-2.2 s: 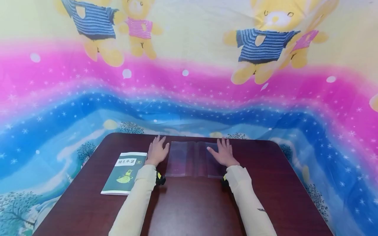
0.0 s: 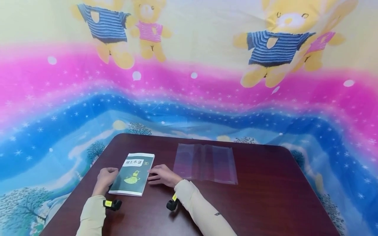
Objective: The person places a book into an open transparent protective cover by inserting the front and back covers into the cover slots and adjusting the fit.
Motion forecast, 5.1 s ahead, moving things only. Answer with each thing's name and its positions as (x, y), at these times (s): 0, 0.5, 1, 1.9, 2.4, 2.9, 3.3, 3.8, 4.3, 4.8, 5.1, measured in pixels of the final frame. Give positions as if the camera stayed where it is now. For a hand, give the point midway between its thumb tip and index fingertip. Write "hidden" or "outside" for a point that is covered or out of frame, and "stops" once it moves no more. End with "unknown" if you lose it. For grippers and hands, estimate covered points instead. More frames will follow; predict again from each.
green paperback book: (132, 174) (133, 174) (134, 170) (143, 161) (155, 160) (169, 159) (180, 159) (191, 157) (202, 157) (211, 157) (215, 157)
left hand: (117, 172) (119, 171) (121, 166) (131, 158) (142, 159) (156, 159) (168, 158) (179, 156) (190, 156) (199, 156) (203, 156)
right hand: (150, 172) (153, 171) (151, 172) (154, 168) (165, 165) (180, 162) (191, 161) (203, 159) (214, 159) (224, 156) (228, 156)

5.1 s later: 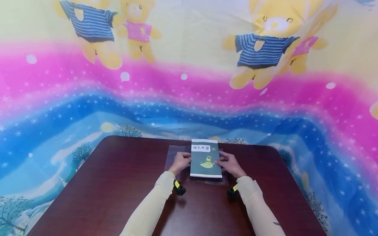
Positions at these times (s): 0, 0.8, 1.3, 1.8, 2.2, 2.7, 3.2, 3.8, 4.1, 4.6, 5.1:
green paperback book: (206, 158) (212, 160) (211, 162) (211, 163) (211, 163) (211, 164) (211, 164) (210, 163) (210, 161) (207, 163) (205, 164)
left hand: (193, 157) (200, 160) (200, 164) (200, 166) (199, 166) (201, 166) (202, 164) (186, 159) (183, 161) stops
right hand: (218, 157) (224, 159) (225, 161) (224, 162) (224, 163) (224, 164) (225, 163) (224, 162) (222, 156) (216, 153) (208, 151)

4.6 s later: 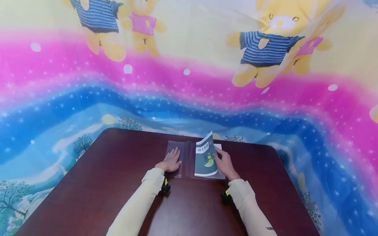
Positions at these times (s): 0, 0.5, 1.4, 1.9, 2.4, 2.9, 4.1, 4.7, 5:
right hand: (215, 150) (207, 147) (189, 153) (189, 157) stops

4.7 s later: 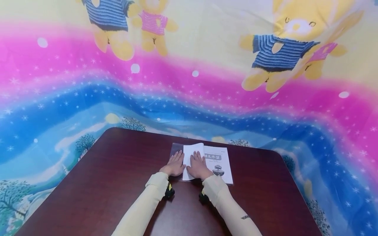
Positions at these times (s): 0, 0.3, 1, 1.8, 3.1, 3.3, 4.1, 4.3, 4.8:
green paperback book: (208, 163) (207, 162) (204, 163) (203, 162) (196, 162) stops
right hand: (191, 161) (192, 159) (204, 158) (200, 160) (192, 161) (192, 161) (194, 160) (203, 155) (219, 162)

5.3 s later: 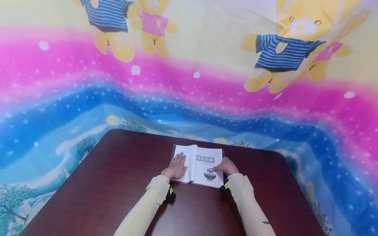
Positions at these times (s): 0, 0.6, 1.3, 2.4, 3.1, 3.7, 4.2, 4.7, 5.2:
green paperback book: (197, 165) (197, 165) (198, 164) (196, 163) (191, 162) (186, 163) (185, 163) (188, 165) (188, 166)
transparent plastic book cover: (224, 153) (224, 153) (224, 153) (224, 153) (224, 153) (205, 170) (208, 163) (214, 164) (215, 163)
left hand: (188, 161) (188, 160) (188, 161) (188, 161) (185, 161) (177, 149) (178, 145) stops
right hand: (218, 168) (220, 166) (225, 157) (209, 146) (202, 146) (197, 149) (194, 150) (192, 151) (189, 153)

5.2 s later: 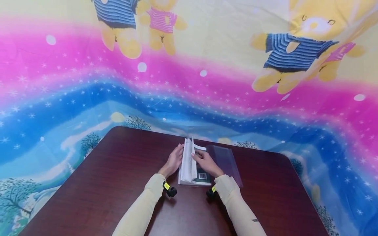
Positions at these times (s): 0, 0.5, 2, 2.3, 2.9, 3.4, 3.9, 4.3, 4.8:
green paperback book: (192, 165) (192, 165) (197, 164) (199, 164) (202, 163) (202, 162) (201, 164) (200, 164) (197, 165)
transparent plastic book cover: (222, 163) (222, 163) (223, 164) (226, 166) (228, 171) (228, 171) (226, 166) (223, 166) (221, 167)
left hand: (184, 145) (184, 145) (183, 146) (185, 148) (209, 153) (219, 155) (218, 159) (215, 162) (212, 163)
right hand: (193, 152) (193, 154) (208, 158) (214, 156) (219, 156) (221, 155) (226, 163) (226, 172) (225, 174)

